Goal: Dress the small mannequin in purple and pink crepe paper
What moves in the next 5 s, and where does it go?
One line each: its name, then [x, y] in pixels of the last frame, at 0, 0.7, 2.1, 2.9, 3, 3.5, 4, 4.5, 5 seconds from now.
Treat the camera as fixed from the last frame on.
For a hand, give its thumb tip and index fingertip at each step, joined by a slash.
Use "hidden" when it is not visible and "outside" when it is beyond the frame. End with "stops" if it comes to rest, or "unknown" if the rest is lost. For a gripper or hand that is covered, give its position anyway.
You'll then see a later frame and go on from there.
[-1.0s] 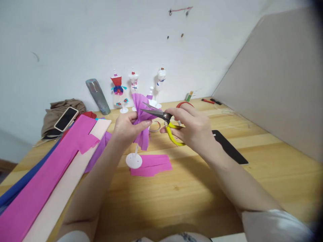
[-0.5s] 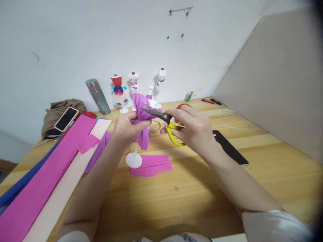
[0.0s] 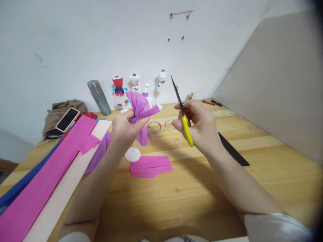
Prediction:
small white mannequin in purple crepe paper: [140, 118] [135, 110] [137, 110] [137, 110] [137, 110] [137, 110] [137, 111] [139, 111] [138, 117]
scissors with yellow and red handles: [184, 116] [163, 131] [162, 128] [162, 126] [162, 126] [163, 127] [170, 124] [167, 127] [169, 125]
left hand: [148, 117]/[142, 122] [135, 112]/[132, 118] [138, 113]/[134, 119] [139, 113]/[133, 120] [139, 113]/[133, 120] [138, 114]/[133, 120] [140, 116]/[135, 121] [140, 115]/[135, 122] [145, 116]/[140, 119]
right hand: [167, 119]/[174, 112] [150, 135]/[149, 129] [149, 129]/[155, 123] [148, 129]/[156, 125] [148, 130]/[156, 124] [148, 130]/[155, 127] [158, 125]/[159, 122] [154, 129]/[157, 125] [159, 126]/[159, 123]

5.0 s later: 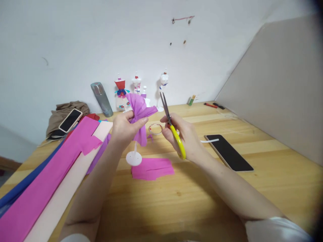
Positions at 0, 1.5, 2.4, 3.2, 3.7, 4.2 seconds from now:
small white mannequin in purple crepe paper: [140, 118] [131, 117] [129, 119] stops
scissors with yellow and red handles: [172, 127] [157, 140] [159, 144] stops
left hand: [147, 118]/[143, 121] [135, 122]/[135, 117] [124, 126]/[126, 116] [118, 101]/[121, 105] [119, 110]/[116, 93] [118, 112]/[122, 101]
right hand: [161, 128]/[161, 125] [155, 138]/[156, 135] [127, 123]/[127, 109] [128, 124]/[124, 117] stops

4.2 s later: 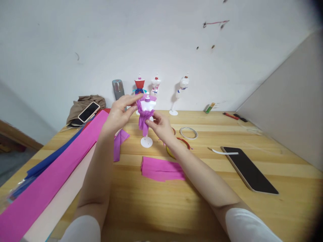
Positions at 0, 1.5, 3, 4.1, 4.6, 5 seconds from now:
left hand: [140, 108]/[144, 99] [146, 121]/[145, 113] [145, 113]/[143, 119] unknown
right hand: [145, 121]/[142, 114] [144, 121]/[142, 113] [147, 118]/[146, 116] [145, 117]/[145, 118] [148, 117]/[146, 118] [150, 116]/[147, 115]

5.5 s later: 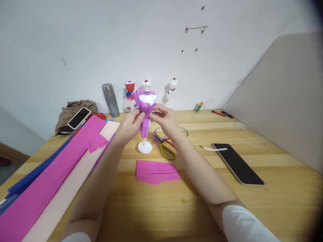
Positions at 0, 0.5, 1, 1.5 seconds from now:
left hand: [144, 114]/[140, 120] [146, 114]/[145, 117] [147, 115]/[148, 115] [146, 115]/[145, 116]
right hand: [146, 116]/[148, 112] [149, 114]/[150, 110] [153, 111]/[153, 109] [151, 112]/[153, 112]

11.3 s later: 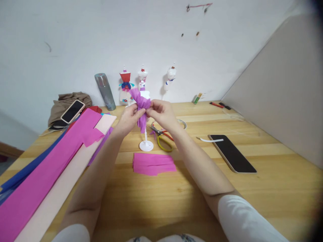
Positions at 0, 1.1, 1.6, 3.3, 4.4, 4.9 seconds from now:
left hand: [146, 109]/[143, 113] [148, 110]/[143, 113] [149, 111]/[146, 112] [148, 113]/[147, 111] [150, 117]/[149, 112] [150, 115]/[149, 112]

